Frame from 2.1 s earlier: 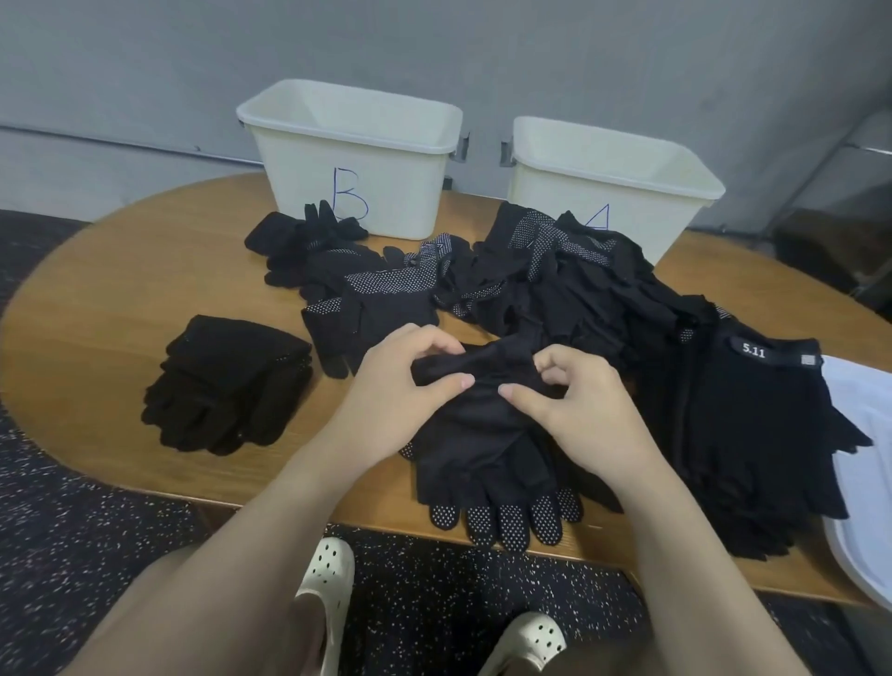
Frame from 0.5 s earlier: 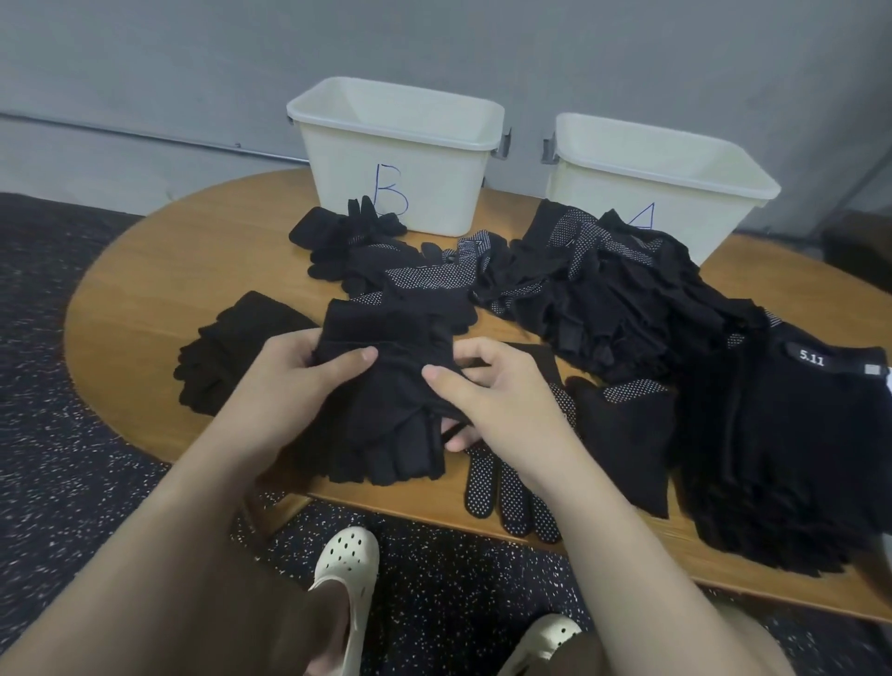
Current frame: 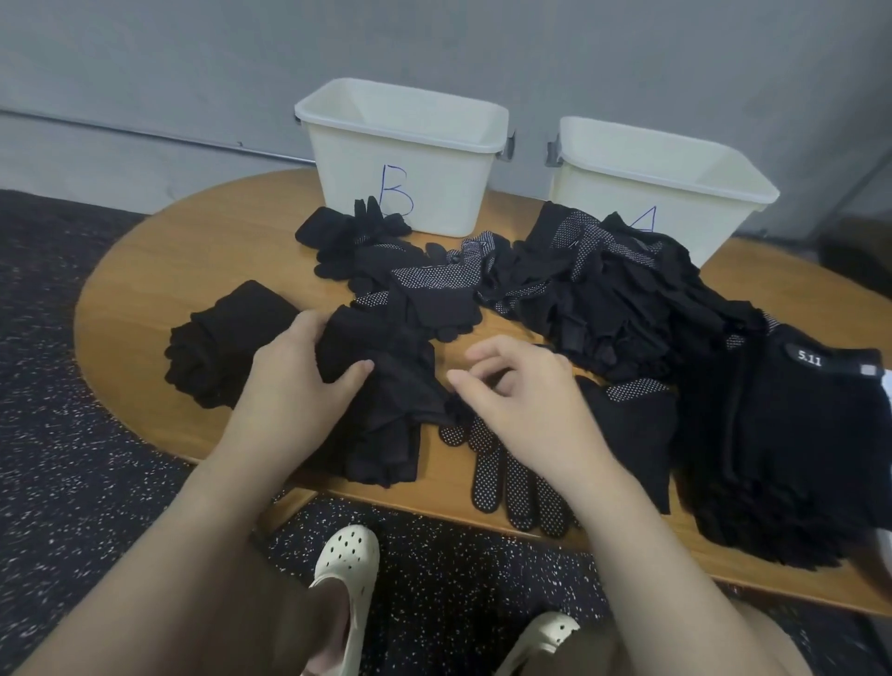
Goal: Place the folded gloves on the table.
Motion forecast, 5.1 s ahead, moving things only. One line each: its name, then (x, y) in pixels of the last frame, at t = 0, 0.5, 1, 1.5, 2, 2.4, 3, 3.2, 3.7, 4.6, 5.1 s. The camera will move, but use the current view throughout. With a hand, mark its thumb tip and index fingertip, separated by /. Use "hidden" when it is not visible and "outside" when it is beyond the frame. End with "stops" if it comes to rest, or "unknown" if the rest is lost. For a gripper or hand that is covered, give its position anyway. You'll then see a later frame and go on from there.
black glove with white grip dots: (634, 429) (634, 429) (653, 432) (718, 396) (660, 377) (609, 366) (580, 395) (560, 401) (551, 418) (540, 424) (562, 442)
left hand: (371, 363)/(341, 318) (469, 398)/(464, 376) (563, 457)/(556, 387) (567, 380)/(569, 336) (572, 333)/(587, 306) (576, 344)/(587, 311) (544, 351)/(546, 358) (518, 352)/(497, 375) (488, 356)/(483, 378) (500, 367)/(510, 354) (553, 423)/(547, 359)
right hand: (451, 369)/(462, 357) (589, 462)/(596, 433) (610, 481)/(609, 463) (736, 344)/(744, 362) (672, 320)/(658, 325) (649, 301)/(610, 313) (577, 344)/(576, 372) (567, 354)/(569, 380) (560, 363)/(575, 392) (545, 373)/(561, 381) (572, 427)/(582, 416)

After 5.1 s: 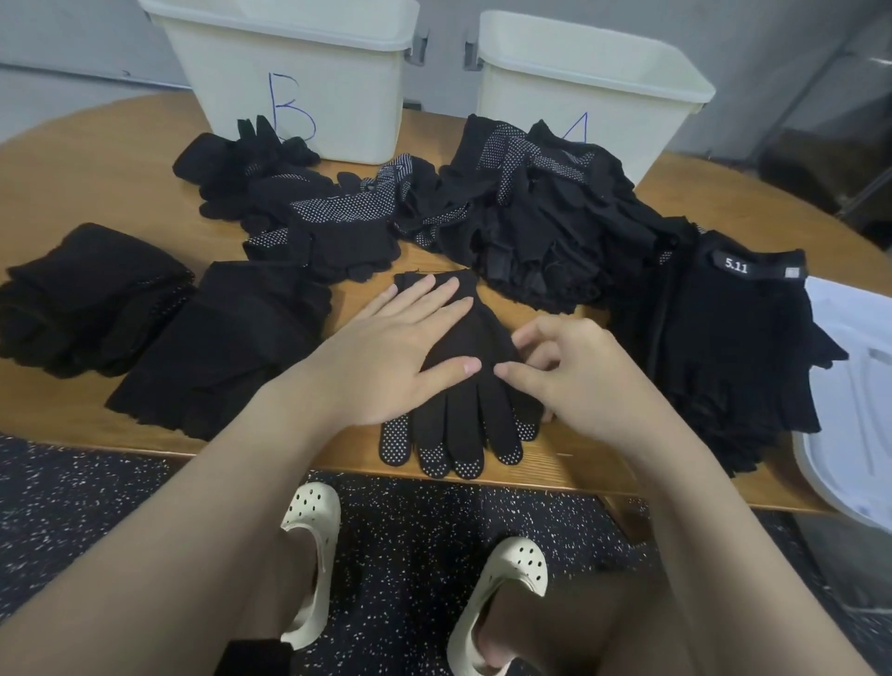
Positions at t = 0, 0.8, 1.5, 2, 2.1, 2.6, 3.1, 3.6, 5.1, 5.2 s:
black glove with white grip dots: (467, 376) (433, 364) (439, 353) (439, 369) (445, 374) (448, 377) (460, 354) (461, 383) stops
left hand: (473, 359)/(470, 292) (415, 281)/(427, 264) (414, 283)/(418, 277) (418, 287)/(430, 281) (415, 289)/(427, 282) (412, 294)/(428, 282) (447, 290)/(445, 273) (426, 349)/(438, 331) (448, 387)/(451, 310) (443, 361)/(453, 313)
right hand: (497, 361)/(508, 349) (455, 331)/(453, 305) (406, 478)/(376, 402) (476, 368)/(462, 324) (493, 340)/(491, 311) (463, 304)/(474, 295) (481, 287)/(496, 270) (512, 364)/(501, 354) (484, 384)/(515, 318) (491, 362)/(503, 310)

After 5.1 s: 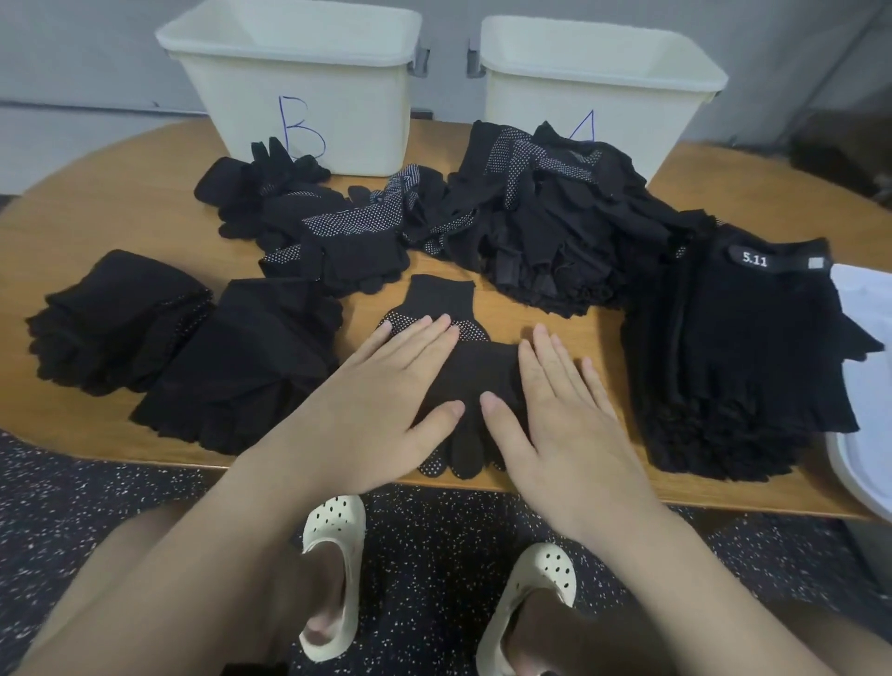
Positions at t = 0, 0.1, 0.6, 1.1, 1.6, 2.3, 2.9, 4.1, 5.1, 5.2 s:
black glove with white grip dots: (477, 387) (475, 389) (469, 386) (466, 336) (275, 291) (146, 278) (167, 302) (121, 306) stops
black glove with white grip dots: (354, 234) (354, 234) (354, 234) (354, 234) (354, 234) (354, 234) (354, 234) (354, 234) (363, 198) (374, 194)
left hand: (457, 395)/(460, 317) (450, 369)/(461, 319) (450, 362)/(450, 348) (441, 338)/(449, 308) (221, 287)/(236, 279) (72, 236)/(85, 225) (50, 253)/(29, 232) (139, 269)/(180, 237) (267, 254)/(294, 233) (279, 249)/(295, 216)
right hand: (492, 391)/(524, 323) (498, 369)/(512, 315) (481, 371)/(481, 343) (505, 315)/(500, 310) (307, 283)/(293, 273) (137, 244)/(152, 259) (139, 267)/(160, 256) (282, 252)/(269, 213) (397, 134)/(388, 170) (413, 108)/(406, 154)

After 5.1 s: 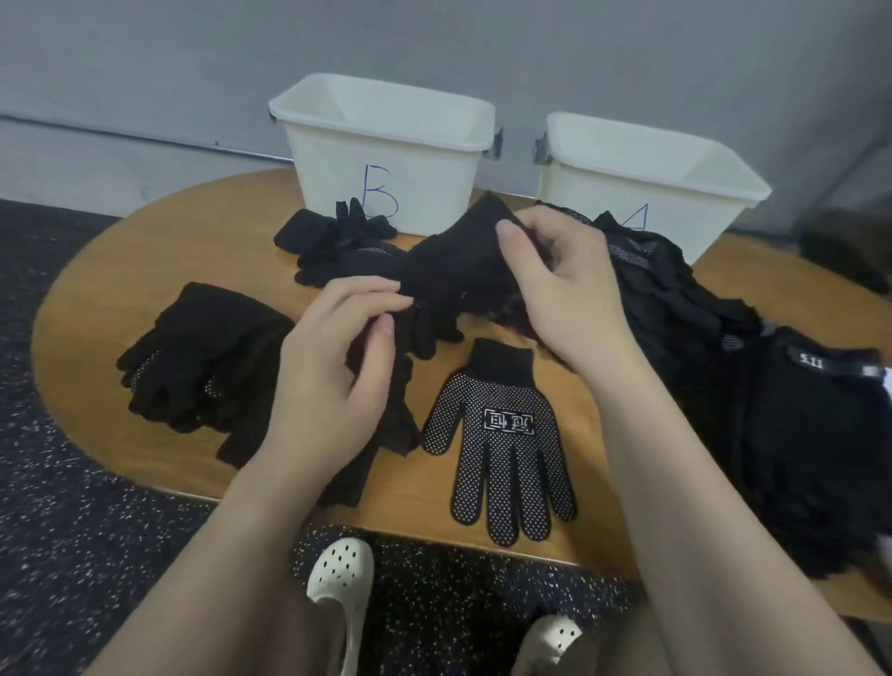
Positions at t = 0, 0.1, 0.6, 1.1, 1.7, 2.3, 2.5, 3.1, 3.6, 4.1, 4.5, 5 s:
black glove with white grip dots: (460, 272) (478, 274) (585, 356) (591, 369) (567, 392) (549, 450) (545, 436) (534, 427) (529, 426) (531, 429) (513, 445) (513, 445)
left hand: (376, 317)/(400, 300) (389, 315)/(406, 285) (485, 347)/(488, 301) (550, 354)/(538, 319) (530, 348)/(548, 355) (522, 384)/(488, 421) (494, 390)/(490, 392) (477, 399)/(467, 375) (468, 396)/(456, 378) (478, 386)/(479, 373) (522, 416)/(507, 358) (549, 517)/(498, 389)
right hand: (505, 224)/(489, 252) (531, 209)/(516, 245) (626, 237)/(605, 282) (602, 282)/(590, 330) (594, 273)/(583, 299) (558, 380)/(569, 410) (551, 358)/(599, 390) (536, 354)/(569, 378) (536, 358)/(551, 374) (554, 363)/(557, 347) (526, 388)/(507, 350) (509, 409)/(512, 353)

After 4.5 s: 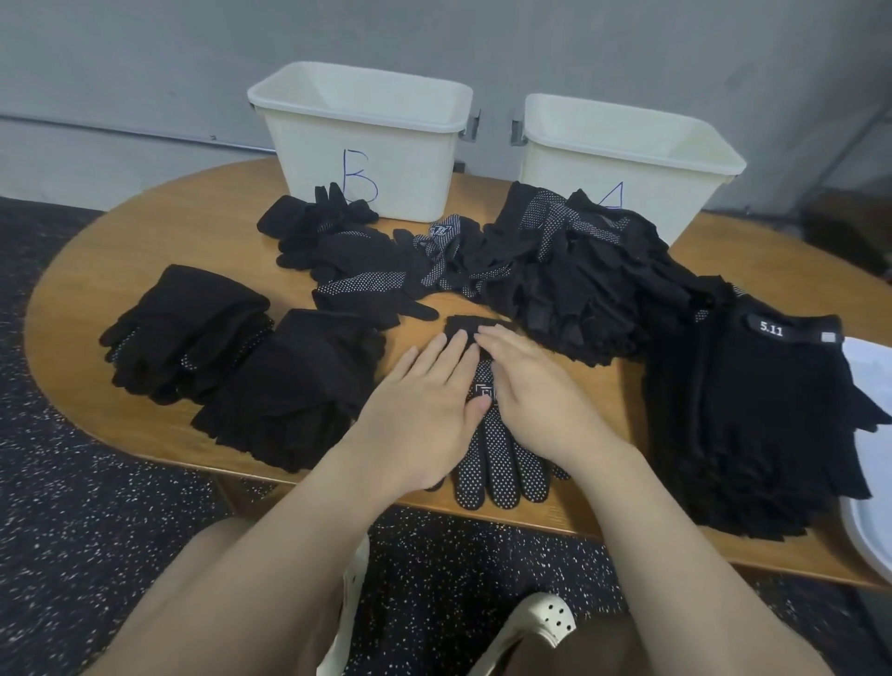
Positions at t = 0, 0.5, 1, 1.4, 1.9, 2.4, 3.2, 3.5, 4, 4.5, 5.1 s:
black glove with white grip dots: (364, 289) (364, 289) (364, 289) (364, 289) (346, 284) (366, 264) (550, 357) (602, 353) (551, 359) (583, 400) (517, 402)
left hand: (487, 388)/(476, 333) (504, 479)/(465, 362) (471, 388)/(436, 300) (355, 356)/(345, 301) (349, 369)/(338, 303) (354, 276)/(370, 267) (507, 320)/(504, 302) (561, 332)/(553, 310) (515, 312)/(559, 299) (562, 376)/(574, 355) (489, 365)/(494, 360)
right hand: (496, 362)/(479, 327) (476, 381)/(482, 329) (468, 366)/(487, 324) (416, 333)/(413, 304) (388, 305)/(381, 304) (451, 239)/(430, 254) (583, 281)/(600, 336) (608, 303)/(613, 342) (571, 313)/(572, 296) (590, 333)/(592, 373) (527, 320)/(535, 343)

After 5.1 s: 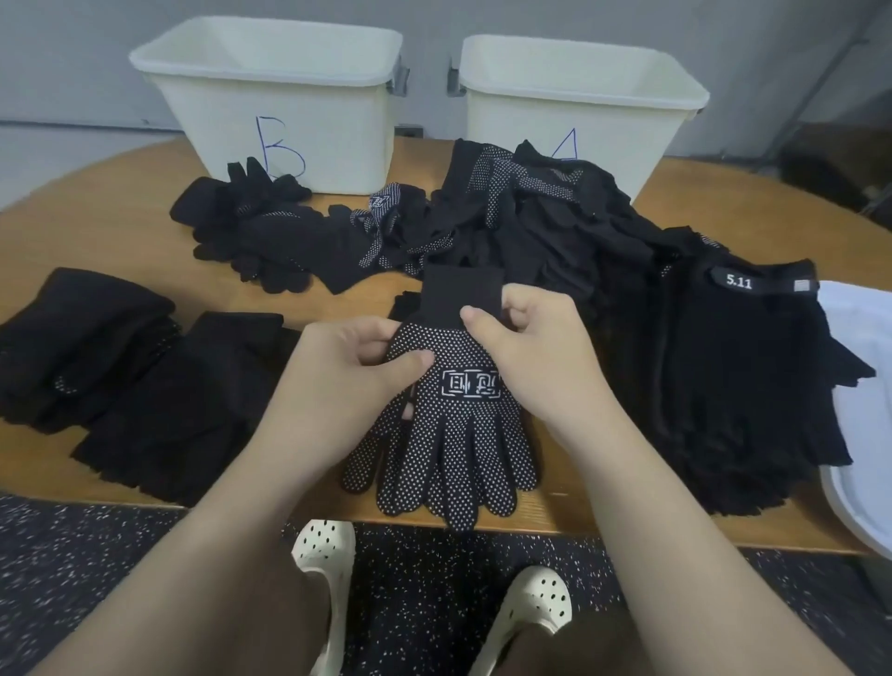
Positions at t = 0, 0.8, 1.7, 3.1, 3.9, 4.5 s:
black glove with white grip dots: (460, 390) (419, 383) (407, 397) stops
black glove with white grip dots: (429, 244) (429, 244) (429, 244) (429, 244) (456, 196) (492, 240)
left hand: (425, 352)/(432, 345) (388, 367)/(377, 348) (367, 352)/(386, 305) (451, 419)/(410, 320) (424, 404)/(394, 307) (513, 371)/(459, 313)
right hand: (460, 296)/(481, 320) (440, 288)/(456, 313) (420, 345)/(421, 314) (460, 275)/(458, 263) (493, 132)/(483, 132) (554, 168)/(549, 176)

